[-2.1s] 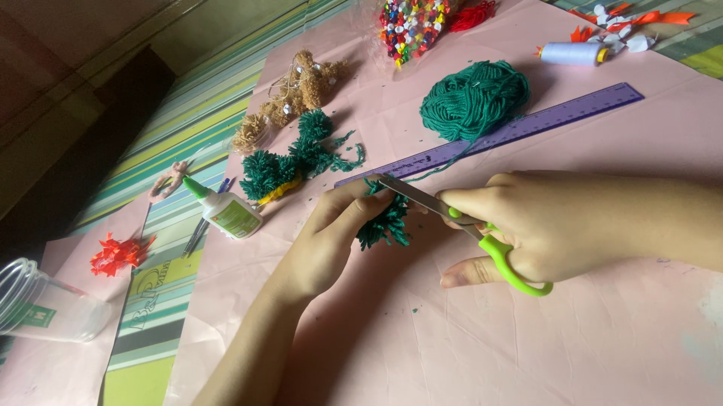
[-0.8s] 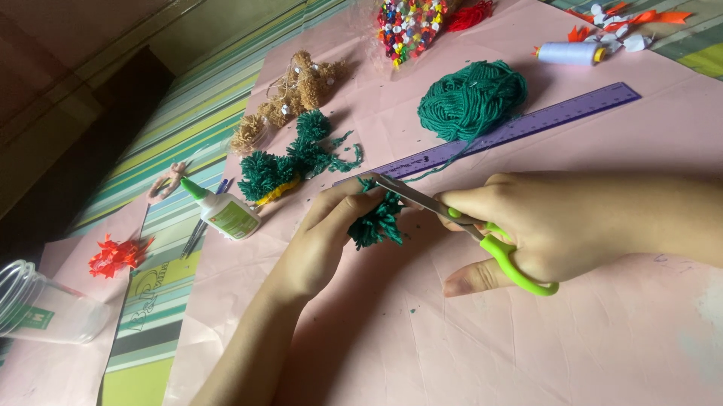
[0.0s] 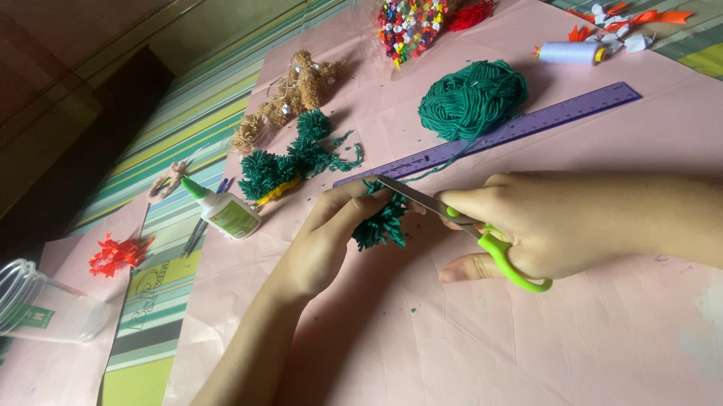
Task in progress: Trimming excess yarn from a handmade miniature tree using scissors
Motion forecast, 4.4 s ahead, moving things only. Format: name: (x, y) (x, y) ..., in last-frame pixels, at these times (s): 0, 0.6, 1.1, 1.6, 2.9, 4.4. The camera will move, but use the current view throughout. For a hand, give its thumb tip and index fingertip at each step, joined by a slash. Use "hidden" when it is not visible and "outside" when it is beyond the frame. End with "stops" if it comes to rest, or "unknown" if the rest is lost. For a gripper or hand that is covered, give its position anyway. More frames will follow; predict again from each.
green yarn pom-pom: (381, 217) (379, 222) (380, 232) (375, 224) stops
left hand: (382, 191)/(417, 204) (374, 194)/(414, 218) (384, 198)/(413, 235) (378, 187)/(418, 211) stops
right hand: (447, 280)/(488, 237) (449, 286)/(473, 240) (461, 291)/(483, 247) (464, 289)/(414, 223) (461, 282)/(431, 236) (450, 277)/(477, 249)

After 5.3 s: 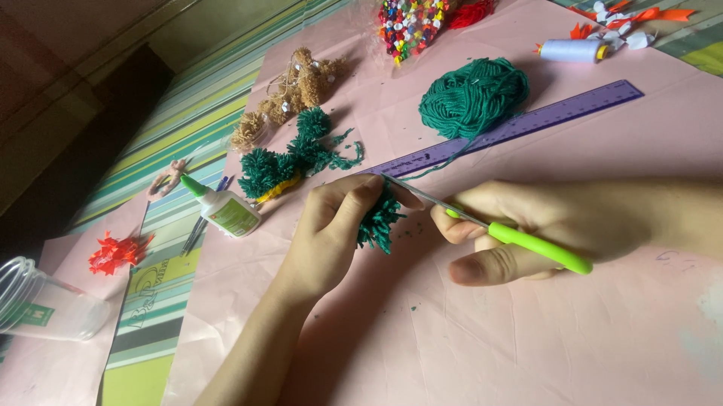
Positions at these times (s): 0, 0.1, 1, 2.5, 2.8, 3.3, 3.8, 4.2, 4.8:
left hand: (388, 181)/(392, 231) (389, 180)/(393, 231) (376, 179)/(413, 209) stops
right hand: (451, 272)/(483, 243) (451, 274)/(483, 244) (462, 275)/(485, 241) (449, 272)/(486, 243) (452, 274)/(484, 244) (451, 274)/(484, 245) (455, 275)/(455, 252) (454, 271)/(483, 247) (449, 275)/(481, 251)

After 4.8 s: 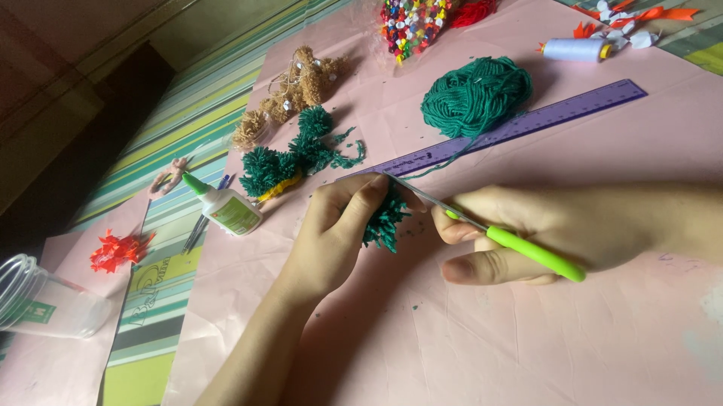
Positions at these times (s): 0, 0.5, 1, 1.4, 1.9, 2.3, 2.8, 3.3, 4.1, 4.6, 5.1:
green yarn pom-pom: (385, 217) (384, 217) (384, 216) (378, 205) (300, 162) (313, 164) (336, 184) (303, 166) (403, 237) (377, 214) (349, 185)
green-handled scissors: (474, 224) (474, 225) (475, 226) (477, 201) (442, 187) (428, 181) (423, 198) (416, 182) (436, 118) (437, 112) (434, 121)
left hand: (383, 177)/(418, 210) (381, 177)/(415, 209) (381, 176)/(415, 210) (370, 167)/(404, 201) (302, 165)/(296, 174) (334, 171)/(316, 152) (360, 188)/(347, 159) (319, 174)/(307, 137) (418, 251)/(416, 227) (364, 219)/(381, 196) (356, 192)/(351, 172)
right hand: (451, 274)/(484, 250) (450, 274)/(479, 248) (455, 274)/(486, 248) (452, 242)/(468, 222) (438, 266)/(449, 197) (464, 225)/(439, 182) (460, 227)/(420, 190) (441, 210)/(412, 178) (453, 164)/(437, 106) (455, 156)/(439, 102) (450, 163)/(432, 114)

